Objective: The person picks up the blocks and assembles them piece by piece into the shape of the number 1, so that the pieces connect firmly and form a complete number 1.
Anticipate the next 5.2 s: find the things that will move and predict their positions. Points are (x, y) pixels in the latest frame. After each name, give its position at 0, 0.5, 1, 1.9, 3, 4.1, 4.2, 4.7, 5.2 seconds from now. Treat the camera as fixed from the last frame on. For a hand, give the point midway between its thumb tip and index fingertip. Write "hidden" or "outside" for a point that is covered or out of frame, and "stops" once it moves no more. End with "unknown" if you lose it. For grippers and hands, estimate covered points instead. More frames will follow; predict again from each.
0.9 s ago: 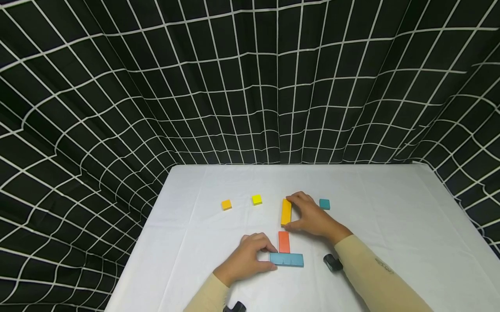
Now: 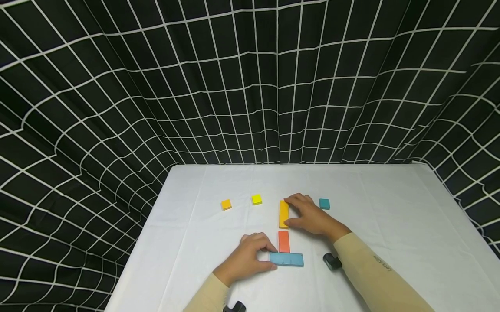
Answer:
right hand: (289, 212) (288, 212) (288, 213) (288, 215) (288, 214) (297, 207) (298, 206) (307, 202) (314, 200)

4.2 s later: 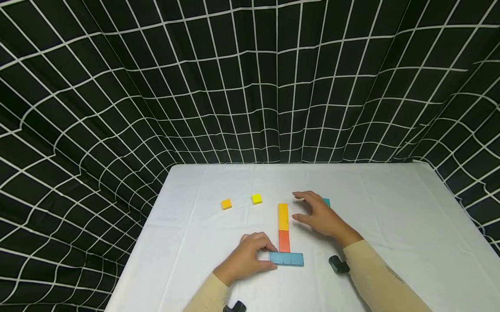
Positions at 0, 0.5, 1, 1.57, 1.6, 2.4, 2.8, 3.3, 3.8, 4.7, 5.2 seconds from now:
right hand: (298, 206) (307, 202) (314, 200) (325, 197) (326, 197) (334, 196) (332, 199) (329, 202) stops

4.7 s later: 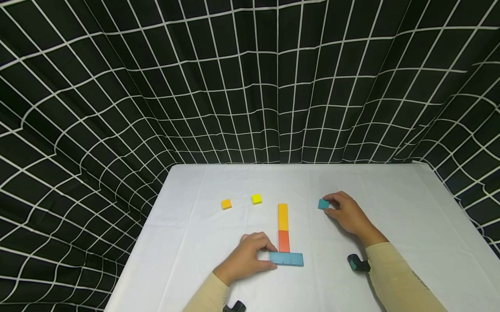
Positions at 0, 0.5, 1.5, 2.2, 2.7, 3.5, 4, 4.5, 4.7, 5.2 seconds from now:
small teal square block: (323, 204) (322, 203) (310, 204) (301, 202) (297, 199) (292, 198) (289, 197) (286, 197) stops
right hand: (330, 204) (328, 203) (316, 203) (308, 202) (303, 199) (298, 198) (295, 198) (292, 197) stops

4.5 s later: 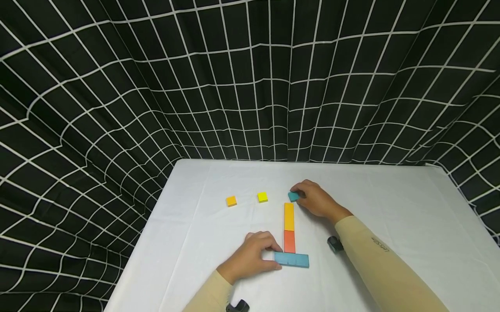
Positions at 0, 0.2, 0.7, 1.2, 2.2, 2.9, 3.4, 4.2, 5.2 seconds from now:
left hand: (287, 261) (287, 260) (286, 260) (286, 260) (286, 261) (286, 260) (286, 261) (286, 261) (284, 247)

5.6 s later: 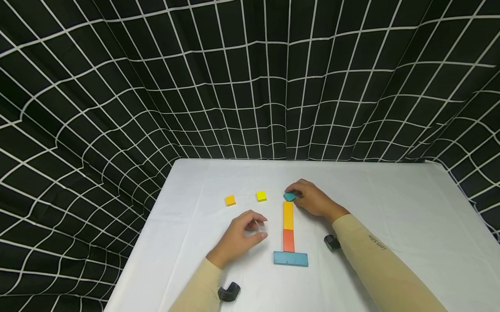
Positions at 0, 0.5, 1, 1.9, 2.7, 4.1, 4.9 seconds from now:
small bright yellow square block: (261, 196) (261, 196) (261, 196) (261, 196) (263, 196) (273, 200) (276, 198)
left hand: (271, 228) (258, 204) (256, 198) (264, 195) (265, 197) (275, 200) (279, 199)

